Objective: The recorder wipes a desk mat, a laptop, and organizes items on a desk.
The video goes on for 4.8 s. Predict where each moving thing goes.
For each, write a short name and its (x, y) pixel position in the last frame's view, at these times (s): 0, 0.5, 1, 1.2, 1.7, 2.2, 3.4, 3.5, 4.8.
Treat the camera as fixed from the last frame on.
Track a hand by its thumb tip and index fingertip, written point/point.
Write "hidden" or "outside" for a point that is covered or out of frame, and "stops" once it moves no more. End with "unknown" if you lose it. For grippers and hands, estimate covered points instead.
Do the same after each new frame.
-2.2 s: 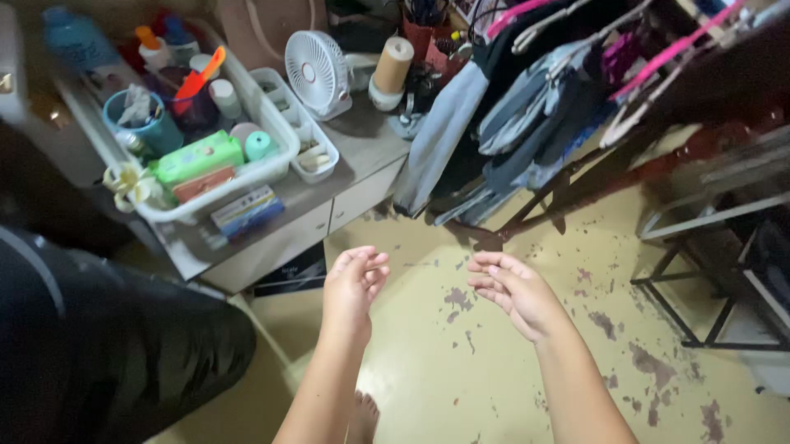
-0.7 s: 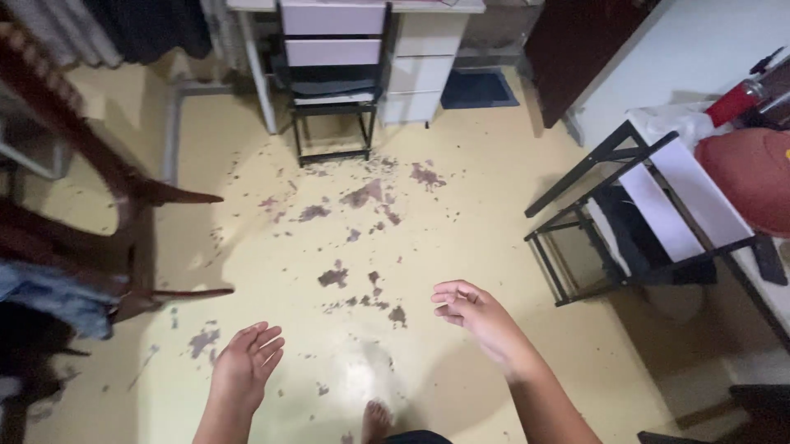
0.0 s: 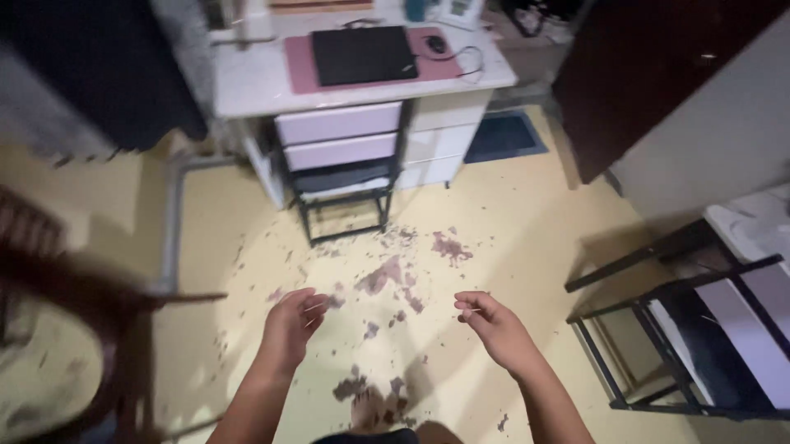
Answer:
dark grey cloth: hidden hidden hidden hidden outside outside (776, 204) (752, 192) (459, 94)
left hand: (302, 294)/(311, 291) (409, 190)/(418, 198) (501, 175)/(505, 184) (532, 180)/(534, 188) (649, 233)/(644, 239) (730, 260)/(731, 255) (702, 225)/(713, 219) (691, 214)/(697, 203) (395, 118)/(385, 118)
right hand: (468, 313)/(458, 298) (523, 239)/(518, 230) (610, 243)/(608, 238) (644, 262)/(642, 259) (719, 301)/(715, 300) (760, 281)/(757, 277) (725, 261)/(721, 256) (707, 252)/(699, 246) (469, 97)/(462, 103)

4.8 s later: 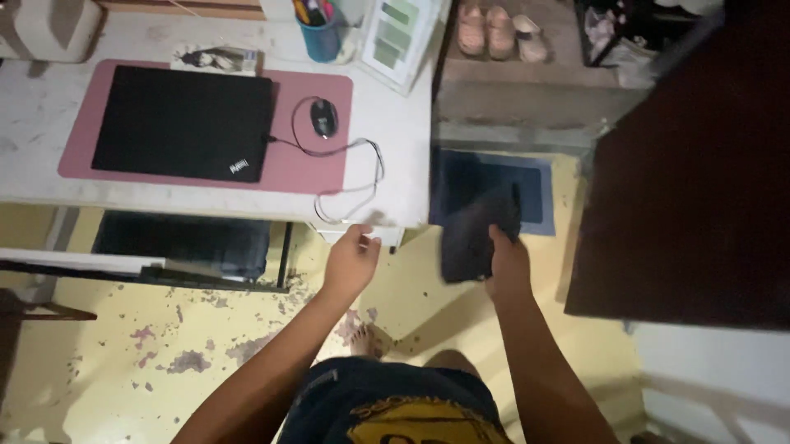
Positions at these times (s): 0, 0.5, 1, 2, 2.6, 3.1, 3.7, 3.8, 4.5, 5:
dark grey cloth: (475, 237) (445, 163) (443, 43) (453, 88) (501, 109) (487, 124) (549, 95) (553, 82) (400, 87) (431, 76)
black wired mouse: (323, 118) (323, 118) (390, 92) (373, 99) (394, 108) (317, 189) stops
picture frame with green print: (397, 35) (397, 35) (397, 35) (397, 35) (397, 35) (397, 35) (483, 32) (476, 33) (333, 114) (328, 109)
left hand: (378, 240)/(368, 231) (405, 190)/(395, 174) (391, 110)/(371, 104) (387, 121)/(359, 88) (403, 131)/(384, 103) (463, 117)/(441, 96) (488, 100)/(462, 62) (472, 117)/(455, 64) (366, 176)/(364, 178) (363, 165)/(360, 169)
right hand: (495, 227)/(486, 222) (446, 191)/(454, 160) (454, 79)/(448, 57) (469, 122)/(460, 111) (516, 136)/(504, 125) (472, 190)/(453, 159) (562, 121)/(552, 106) (562, 99)/(556, 86) (433, 101)/(409, 101) (453, 89)/(449, 92)

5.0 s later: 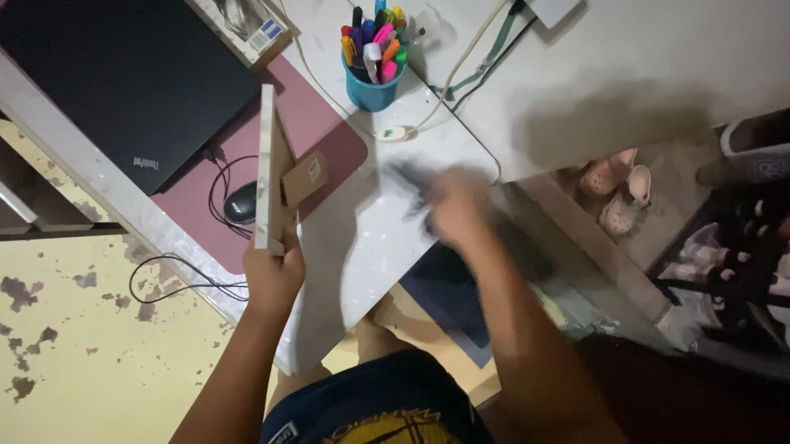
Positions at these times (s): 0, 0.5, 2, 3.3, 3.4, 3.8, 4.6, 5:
dark grey cloth: (417, 185) (402, 125) (379, 227) (398, 122) (410, 136) (387, 153) (374, 244) (375, 259)
picture frame with green print: (270, 170) (270, 172) (218, 227) (263, 179) (271, 175) (281, 174) (300, 189) (304, 191)
left hand: (291, 228)/(286, 227) (294, 229)/(293, 219) (289, 245)/(273, 206) (298, 240)/(290, 205) (299, 249)/(289, 201) (313, 238)/(299, 195) (325, 221)/(318, 185) (325, 230)/(324, 190)
right hand: (436, 198)/(432, 195) (399, 147)/(406, 138) (355, 265)/(355, 261) (391, 131)/(399, 105) (398, 151)/(415, 138) (392, 170)/(398, 159) (373, 228)/(390, 198) (346, 182)/(358, 171)

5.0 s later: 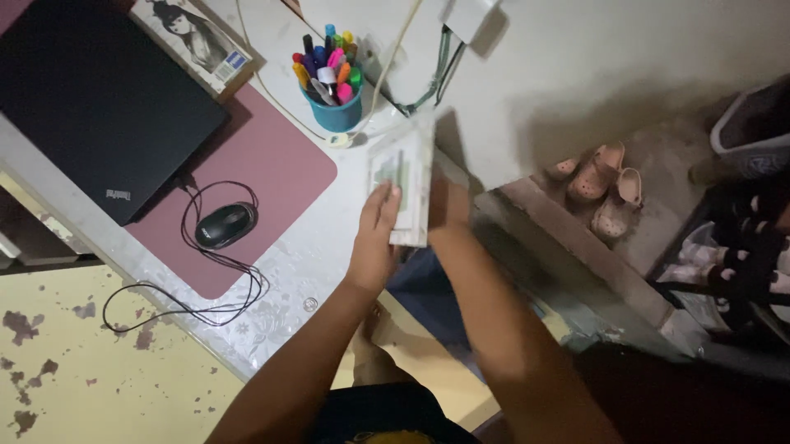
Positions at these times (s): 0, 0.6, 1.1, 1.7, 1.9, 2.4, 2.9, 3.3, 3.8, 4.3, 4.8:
dark grey cloth: (443, 260) (449, 288) (454, 313) (422, 248) (449, 236) (436, 241) (453, 163) (415, 174) (425, 280) (474, 305) (413, 279)
picture frame with green print: (400, 183) (426, 174) (526, 233) stops
teal cup of markers: (332, 86) (332, 86) (332, 86) (449, 135) (449, 140) (447, 146) (422, 95) (416, 108) (434, 144) (413, 147) (413, 147)
left hand: (394, 230)/(399, 187) (426, 225)/(401, 174) (437, 181)/(376, 122) (421, 165)/(409, 116) (431, 174)/(420, 121) (440, 180)/(422, 137) (420, 135)/(390, 84) (414, 146)/(383, 95) (430, 175)/(405, 122) (400, 208)/(376, 166) (262, 301)/(259, 292)
right hand: (409, 183)/(418, 172) (448, 199)/(455, 186) (481, 279)/(478, 273) (419, 266)/(429, 241) (446, 229)/(454, 222) (436, 232)/(444, 221) (433, 159)/(461, 153) (403, 207)/(390, 175) (436, 316)/(424, 285) (474, 337)/(476, 308) (415, 294)/(423, 263)

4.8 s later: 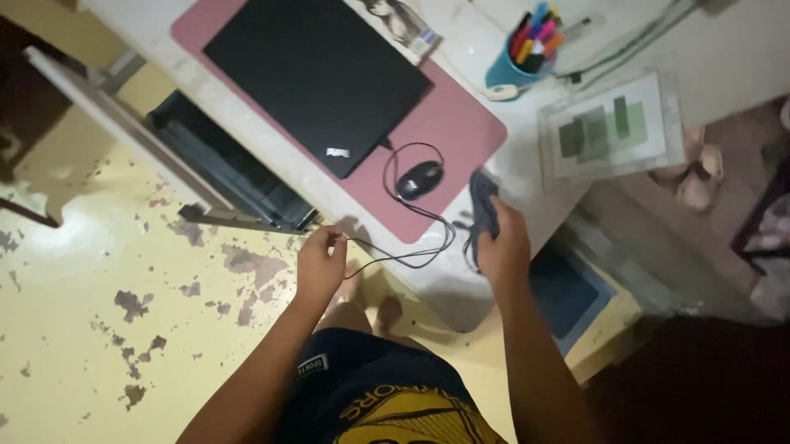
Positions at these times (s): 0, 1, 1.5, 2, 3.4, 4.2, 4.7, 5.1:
dark grey cloth: (483, 212) (308, 77) (227, 82) (410, 155) (454, 250) (483, 255) (499, 252) (404, 182)
black wired mouse: (420, 179) (420, 179) (420, 179) (420, 179) (485, 219) (506, 226) (507, 234) (508, 241)
black ThinkPad laptop: (316, 76) (316, 76) (316, 76) (280, 123) (340, 195) (427, 175) (409, 161) (423, 120)
left hand: (343, 236)/(338, 230) (239, 191)/(253, 194) (240, 171)/(264, 174) (235, 147)/(277, 160) (277, 170)/(280, 197) (382, 155)/(375, 161) (380, 158)/(370, 154) (373, 166)/(371, 155)
right hand: (485, 227)/(493, 197) (306, 98)/(303, 73) (235, 108)/(218, 77) (411, 149)/(415, 147) (467, 232)/(500, 215) (490, 242)/(508, 234) (511, 214)/(521, 203) (413, 136)/(413, 128)

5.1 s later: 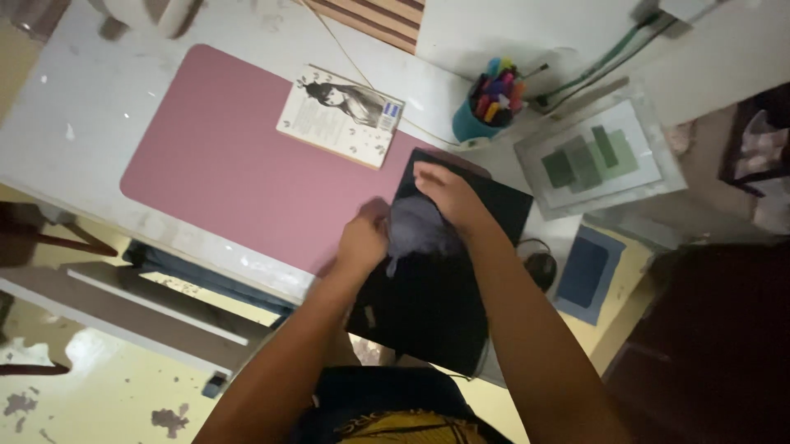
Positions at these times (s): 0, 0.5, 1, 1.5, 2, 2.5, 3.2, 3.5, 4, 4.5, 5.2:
dark grey cloth: (420, 229) (404, 225) (424, 227) (487, 279) (466, 272) (372, 225) (162, 178) (331, 156) (206, 133) (436, 176) (461, 128)
paperback book with illustrated cover: (341, 116) (378, 140) (378, 165) (370, 223) (370, 290) (422, 256) stops
left hand: (383, 221)/(377, 207) (323, 150)/(316, 148) (340, 182)/(334, 182) (348, 234)/(346, 211) (366, 278)/(363, 253) (285, 279)/(295, 276) (168, 288)/(169, 278) (196, 261)/(198, 250) (209, 274)/(210, 264) (247, 238)/(242, 211) (261, 239)/(237, 207)
right hand: (417, 182)/(414, 170) (415, 194)/(411, 171) (432, 193)/(419, 176) (500, 240)/(487, 226) (485, 238)/(465, 230) (381, 235)/(387, 202) (179, 193)/(162, 171) (327, 145)/(319, 164) (211, 158)/(204, 129) (409, 183)/(441, 164) (412, 103)/(430, 91)

